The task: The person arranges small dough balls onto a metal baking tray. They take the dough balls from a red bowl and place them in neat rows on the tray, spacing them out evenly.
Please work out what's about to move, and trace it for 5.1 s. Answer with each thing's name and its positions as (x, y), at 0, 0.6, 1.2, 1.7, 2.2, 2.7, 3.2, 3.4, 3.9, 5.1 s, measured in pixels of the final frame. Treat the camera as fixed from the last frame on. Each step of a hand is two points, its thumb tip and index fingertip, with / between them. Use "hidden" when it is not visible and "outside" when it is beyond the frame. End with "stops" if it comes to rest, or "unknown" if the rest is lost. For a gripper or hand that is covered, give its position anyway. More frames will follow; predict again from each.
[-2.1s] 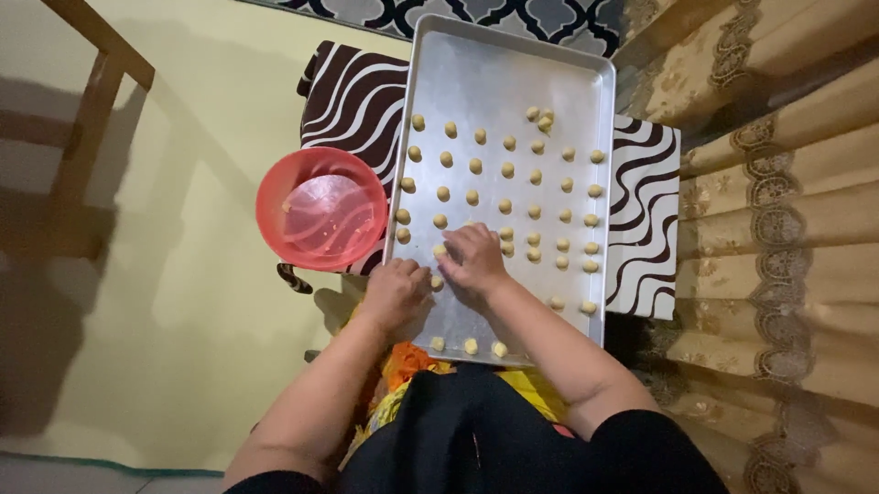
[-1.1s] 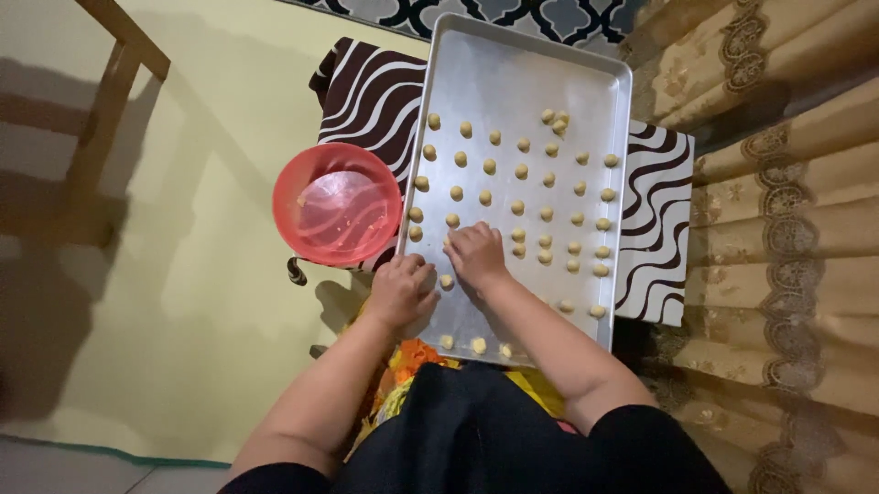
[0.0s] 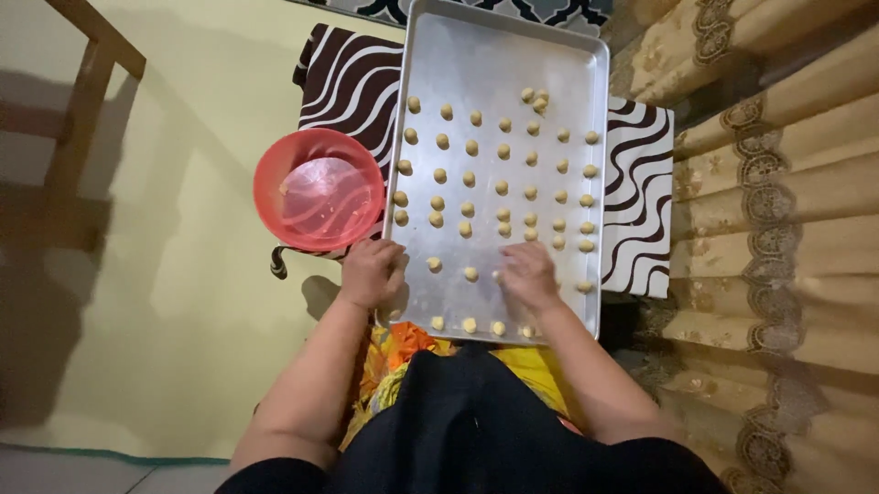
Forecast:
small yellow dough ball: (437, 203) (437, 203) (437, 203) (437, 203) (437, 203) (437, 192) (436, 178) stops
small yellow dough ball: (400, 199) (400, 199) (400, 199) (400, 199) (400, 199) (400, 199) (400, 199) (400, 199) (404, 181) (408, 152)
left hand: (401, 265)/(406, 249) (402, 277)/(404, 261) (402, 273)/(405, 258) (410, 265)/(409, 252) (411, 260)/(402, 238) (397, 256)/(401, 237) (397, 255)/(402, 237) (400, 254)/(403, 238) (398, 256)/(403, 239) (413, 253)/(407, 223)
right hand: (502, 263)/(498, 253) (441, 280)/(439, 256) (464, 279)/(468, 265) (465, 256)/(468, 243) (449, 217)/(439, 213) (447, 213)/(439, 216) (431, 210)/(424, 208) (408, 205)/(409, 197) (398, 181)/(399, 174) (474, 215)/(473, 201)

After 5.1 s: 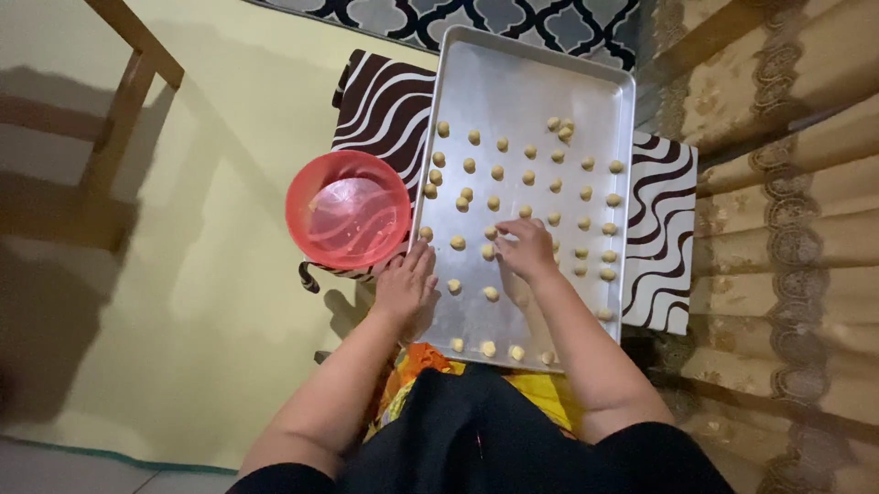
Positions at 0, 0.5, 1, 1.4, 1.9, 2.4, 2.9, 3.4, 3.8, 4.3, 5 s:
small yellow dough ball: (525, 240) (525, 240) (525, 240) (525, 240) (525, 240) (524, 239) (527, 223) stops
small yellow dough ball: (552, 246) (552, 246) (552, 246) (552, 246) (552, 246) (552, 246) (552, 246) (552, 246) (552, 246) (551, 216) (552, 219)
right hand: (497, 241)/(497, 227) (481, 257)/(488, 243) (483, 248)/(487, 236) (483, 256)/(487, 237) (534, 260)/(532, 253) (515, 256)/(525, 247) (525, 240)/(535, 223) (536, 259)/(542, 247) (557, 256)/(568, 244) (544, 221)/(555, 215) (549, 260)/(565, 244)

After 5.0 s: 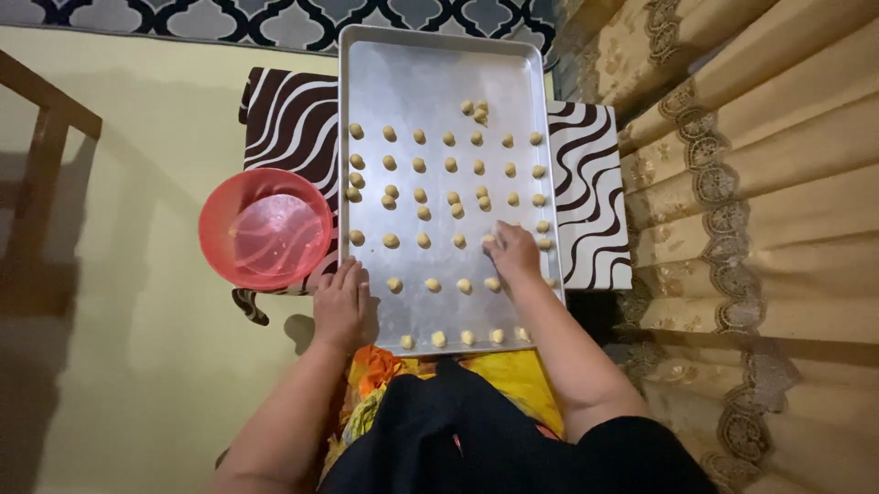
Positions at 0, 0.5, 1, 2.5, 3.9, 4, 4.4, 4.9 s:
small yellow dough ball: hidden (515, 226) (516, 205) stops
right hand: (484, 244)/(499, 225) (508, 238)/(528, 225) (508, 207)/(519, 201) (542, 229)/(545, 221) (514, 250)/(516, 239) (512, 248)/(515, 235) (488, 254)/(493, 235) (478, 254)/(487, 228)

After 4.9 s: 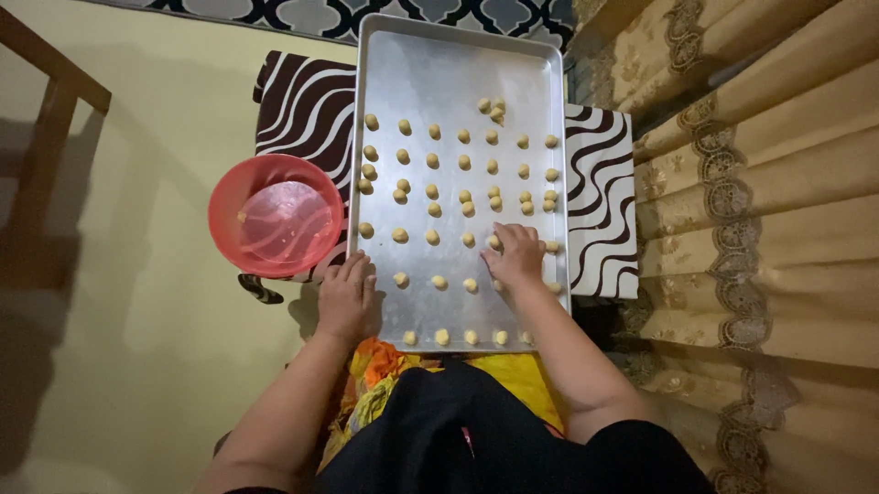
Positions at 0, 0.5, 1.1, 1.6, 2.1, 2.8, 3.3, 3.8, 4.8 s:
left hand: (374, 275)/(369, 260) (373, 276)/(368, 261) (373, 277)/(368, 261) (374, 278)/(368, 261) (374, 278)/(369, 261) (367, 276)/(359, 256) (371, 301)/(353, 284) (362, 298)/(354, 285) (366, 299)/(350, 277)
right hand: (484, 252)/(495, 228) (462, 249)/(461, 242) (429, 246)/(428, 240) (390, 242)/(392, 238) (373, 253)/(362, 229) (506, 296)/(508, 291) (495, 310)/(498, 305) (441, 293)/(436, 281) (413, 293)/(419, 272)

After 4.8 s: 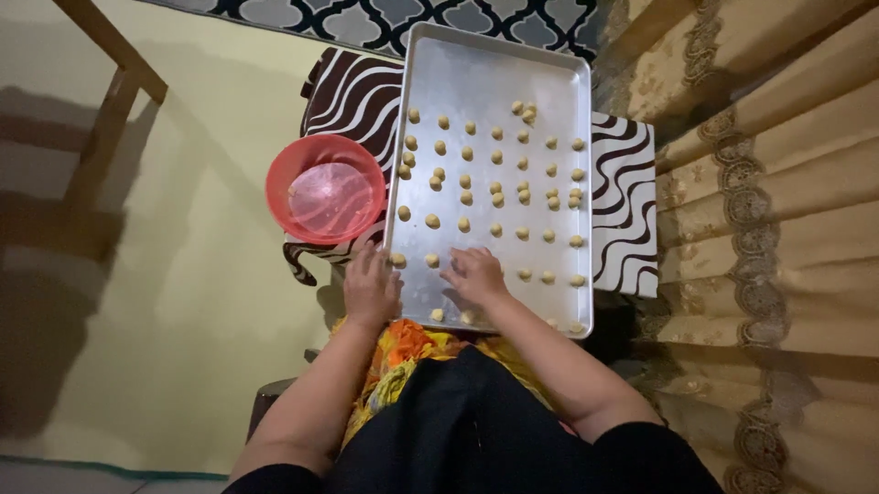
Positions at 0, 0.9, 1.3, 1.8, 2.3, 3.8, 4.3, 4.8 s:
small yellow dough ball: (464, 181) (464, 181) (464, 181) (464, 181) (464, 181) (464, 181) (464, 181) (468, 164)
left hand: (398, 273)/(386, 250) (390, 269)/(378, 247) (392, 269)/(380, 247) (392, 271)/(381, 251) (392, 278)/(383, 282) (422, 296)/(406, 290) (391, 264)/(382, 260) (387, 264)/(380, 249)
right hand: (443, 271)/(450, 252) (573, 294)/(583, 277) (562, 267)/(571, 254) (552, 250)/(550, 233) (506, 341)/(506, 329) (512, 264)/(511, 260) (465, 207)/(472, 197) (464, 167)/(468, 166)

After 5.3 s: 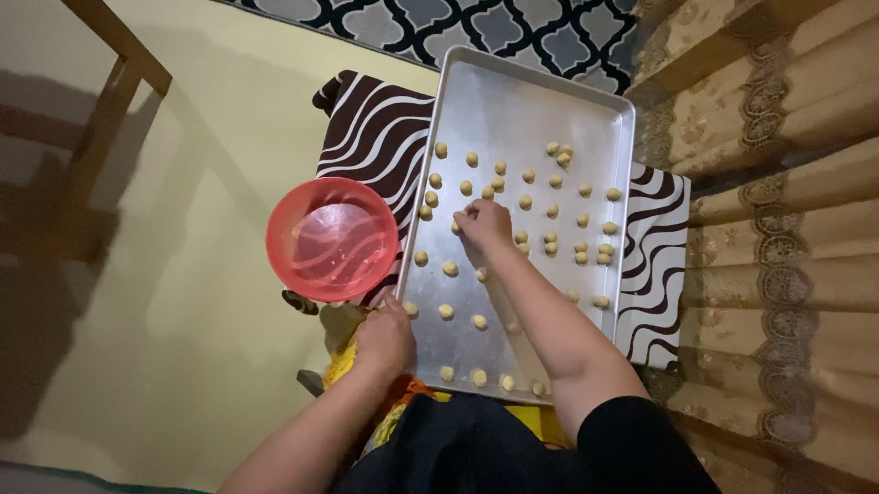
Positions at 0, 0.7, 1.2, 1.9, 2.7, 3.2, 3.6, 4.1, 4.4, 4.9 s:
small yellow dough ball: (431, 199) (431, 198) (442, 184) stops
small yellow dough ball: (461, 215) hidden hidden (472, 195) stops
left hand: (398, 323)/(388, 303) (395, 328)/(386, 301) (393, 324)/(388, 306) (393, 328)/(388, 300) (398, 327)/(389, 299) (393, 314)/(390, 305) (400, 325)/(389, 301) (419, 306)/(420, 279) (424, 287)/(424, 269) (427, 287)/(424, 274)
right hand: (455, 214)/(465, 213) (433, 206)/(432, 190) (449, 200)/(451, 202) (444, 231)/(457, 220) (449, 228)/(445, 200) (489, 257)/(489, 239) (484, 246)/(490, 222) (534, 257)/(537, 245) (515, 257)/(532, 243) (524, 241)/(527, 226)

